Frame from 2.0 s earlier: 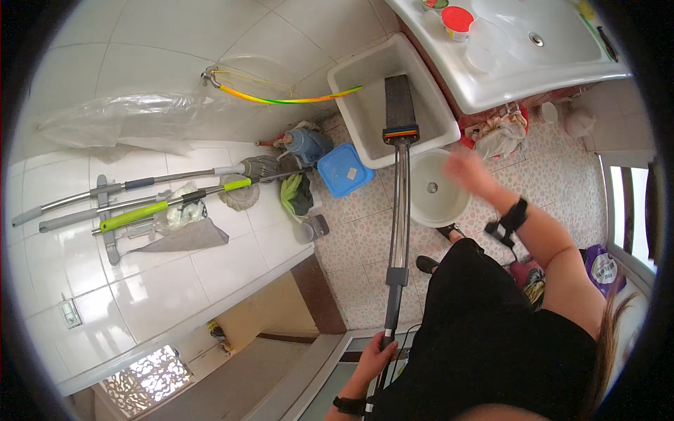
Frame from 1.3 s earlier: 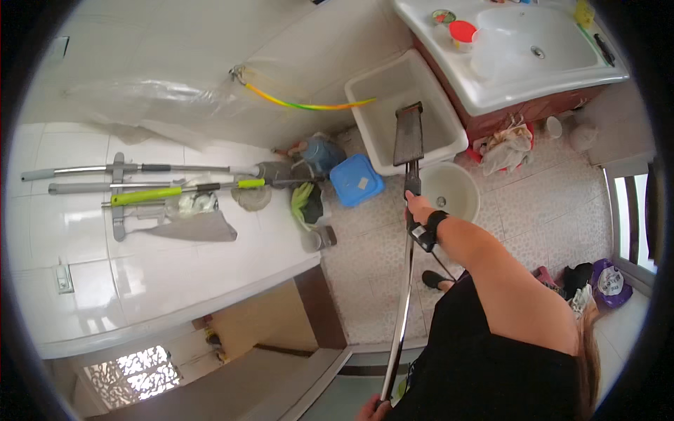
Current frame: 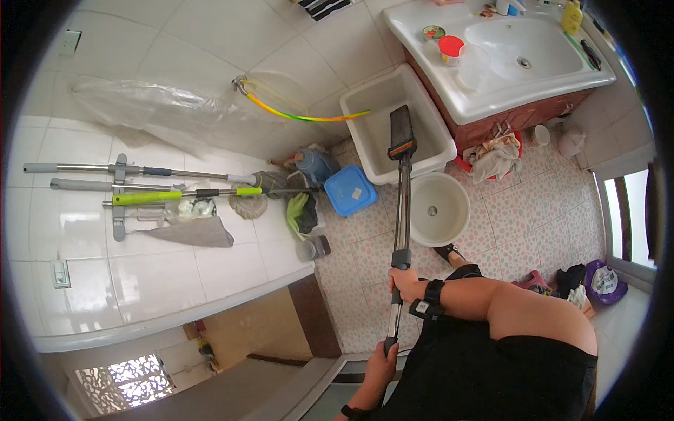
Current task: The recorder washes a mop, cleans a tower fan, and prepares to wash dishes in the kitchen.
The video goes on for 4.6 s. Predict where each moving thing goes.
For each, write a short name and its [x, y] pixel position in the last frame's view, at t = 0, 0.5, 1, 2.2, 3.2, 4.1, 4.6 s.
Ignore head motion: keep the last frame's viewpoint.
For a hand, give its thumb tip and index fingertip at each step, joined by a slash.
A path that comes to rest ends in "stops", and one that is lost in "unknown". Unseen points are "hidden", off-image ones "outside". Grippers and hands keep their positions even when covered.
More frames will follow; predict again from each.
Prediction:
flat mop with steel and dark grey handle: [401, 258] [401, 262] [404, 270] [399, 271] [406, 263] [374, 263] [352, 263]
left hand: [396, 345]/[389, 348] [387, 378]/[382, 379] [393, 415]/[395, 414] [392, 374]/[383, 377] [386, 417]/[380, 410] [356, 339]/[338, 336] [325, 340]/[308, 321]
right hand: [390, 272]/[391, 281] [396, 251]/[396, 248] [394, 205]/[394, 214] [393, 261]/[390, 254] [393, 202]/[394, 212] [357, 278]/[360, 294] [352, 272]/[332, 267]

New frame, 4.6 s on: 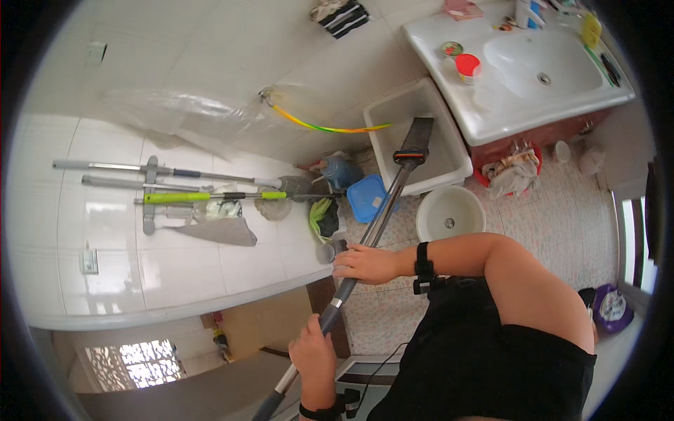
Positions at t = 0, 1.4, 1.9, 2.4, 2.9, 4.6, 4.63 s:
flat mop with steel and dark grey handle: [356, 274] [216, 137] [224, 123] [215, 177] [215, 177] hidden hidden
left hand: [328, 338]/[315, 320] [290, 329]/[283, 325] [276, 346]/[273, 346] [266, 357]/[264, 353] [248, 359]/[247, 356] [204, 345]/[207, 345] [205, 347]/[208, 348]
right hand: [361, 280]/[342, 274] [248, 125]/[239, 113] [256, 119]/[255, 108] [260, 256]/[258, 257] [257, 320]/[259, 318] [202, 274]/[203, 273] [199, 280]/[200, 279]

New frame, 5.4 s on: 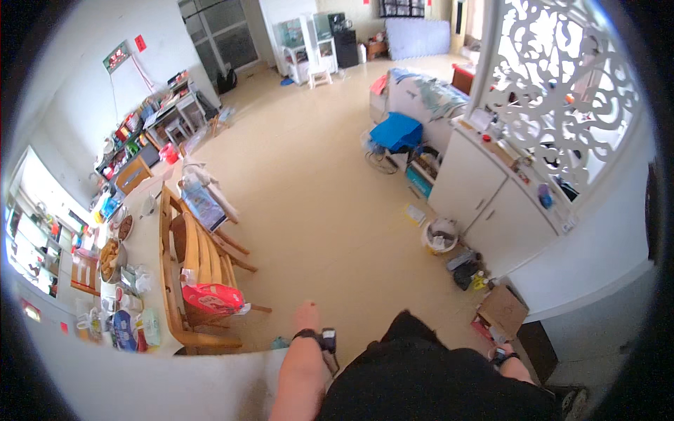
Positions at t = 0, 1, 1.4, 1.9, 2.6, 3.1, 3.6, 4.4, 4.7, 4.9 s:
white bowl with metal spoon: [148, 205] [148, 205] [148, 205] [148, 205] [157, 235] [146, 198] [118, 205] [108, 222] [113, 228] [114, 229]
bunch of dark chopsticks: hidden hidden [110, 221] [110, 221] [110, 221] [110, 221] [110, 221] [107, 212] [109, 204] [112, 203]
left hand: [313, 307]/[312, 305] [263, 260]/[263, 264] [238, 158]/[240, 161] [160, 165]/[163, 163] [166, 234]/[167, 238] [156, 197]/[158, 200] [127, 207]/[130, 213] [117, 226]/[121, 229] [121, 233]/[124, 238] [122, 234]/[126, 237]
right hand: [494, 349]/[495, 351] [336, 145]/[337, 144] [350, 126]/[353, 125] [233, 110]/[235, 111] [222, 109]/[224, 108] [126, 164]/[125, 164] [111, 206]/[108, 210] [107, 214]/[107, 215] [110, 206]/[109, 207] [113, 204]/[112, 206]

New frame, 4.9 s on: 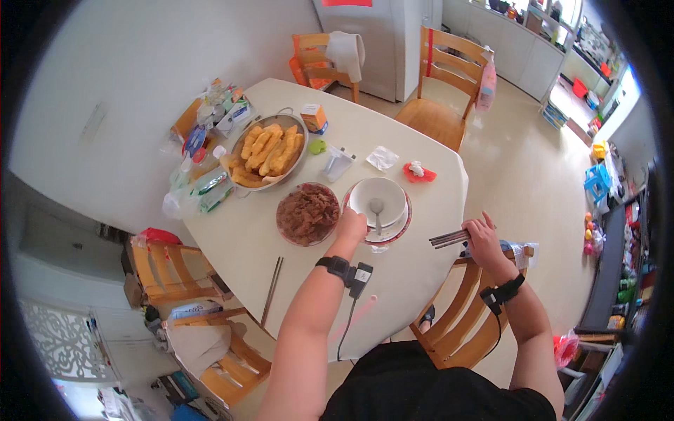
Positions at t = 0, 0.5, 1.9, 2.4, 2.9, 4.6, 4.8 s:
bunch of dark chopsticks: [461, 236] [458, 210] [426, 257] [490, 256] [505, 273] [584, 231] [578, 220]
pair of dark chopsticks: [272, 292] [272, 292] [422, 254] hidden hidden hidden hidden
left hand: [361, 214]/[358, 219] [285, 283]/[273, 278] [402, 290]/[397, 280] [391, 259]/[381, 254] [380, 246]/[367, 246] [400, 168]/[391, 179] [400, 174]/[392, 183]
right hand: [470, 234]/[466, 229] [464, 225]/[464, 226] [417, 277]/[414, 275] [482, 252]/[478, 264] [499, 269]/[493, 282] [581, 231]/[582, 242] [575, 219]/[577, 230]

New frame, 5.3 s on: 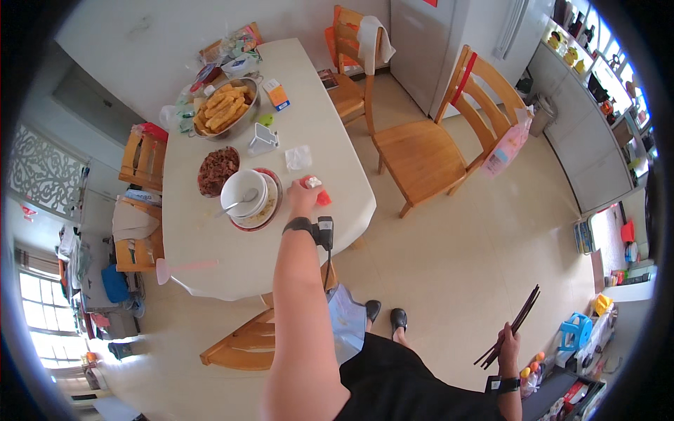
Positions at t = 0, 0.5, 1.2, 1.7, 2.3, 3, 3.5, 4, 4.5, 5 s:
bunch of dark chopsticks: [509, 327] [508, 316] [505, 320] [499, 316] [494, 323] [497, 327] [504, 258] [440, 211] [180, 329] [178, 415]
white paper tissue: [298, 158] [298, 158] [307, 155] [311, 172] [326, 191] [330, 189] [254, 231] outside outside outside
red wrapper with crumpled tissue: [316, 191] [316, 191] [316, 191] [316, 191] [310, 184] [317, 180] [259, 300] [212, 418] outside outside
left hand: [320, 187]/[300, 181] [324, 189]/[299, 180] [311, 152]/[306, 162] [304, 174]/[298, 170] [327, 191]/[311, 184] [329, 187]/[310, 181] [251, 229]/[258, 216] [200, 420]/[194, 408] outside outside
right hand: [509, 323]/[504, 337] [507, 311]/[503, 325] [503, 312]/[501, 326] [498, 311]/[495, 326] [493, 317]/[489, 332] [496, 321]/[494, 336] [499, 251]/[496, 263] [426, 207]/[424, 209] [175, 331]/[182, 330] [179, 419]/[183, 416]

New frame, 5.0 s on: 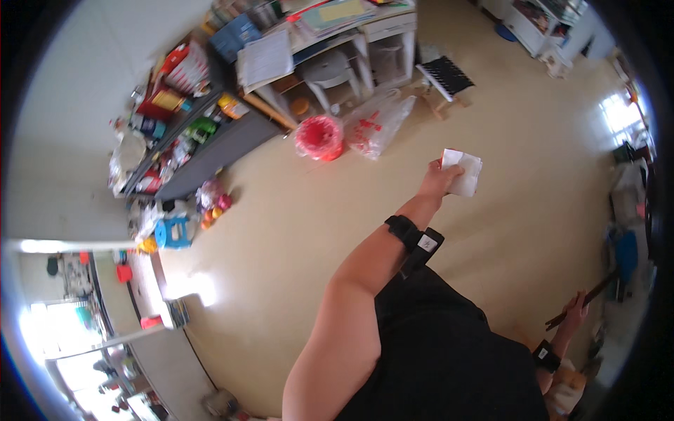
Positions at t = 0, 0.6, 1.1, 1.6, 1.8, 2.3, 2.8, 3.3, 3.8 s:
bunch of dark chopsticks: [580, 302] [562, 323] [507, 399] [560, 359] [574, 354] [586, 353] [580, 367] [579, 391] [563, 417]
white paper tissue: [461, 173] [460, 164] [546, 194] [566, 172] [582, 162] [615, 183] [631, 274] [636, 298] hidden
red wrapper with crumpled tissue: [500, 195] [465, 182] [543, 211] [559, 182] [575, 169] [610, 189] [627, 277] [633, 301] hidden
left hand: [460, 170]/[460, 163] [463, 163]/[468, 165] [549, 196]/[549, 201] [568, 171]/[565, 175] [583, 158]/[582, 163] [617, 181]/[614, 187] [633, 273]/[631, 276] [637, 298]/[635, 300] unknown
right hand: [583, 292]/[577, 296] [557, 321]/[549, 324] [512, 393]/[507, 390] [561, 355]/[556, 353] [576, 348]/[571, 346] [588, 348]/[582, 346] [584, 364]/[581, 361] [581, 389]/[580, 386] [564, 417]/[564, 414]

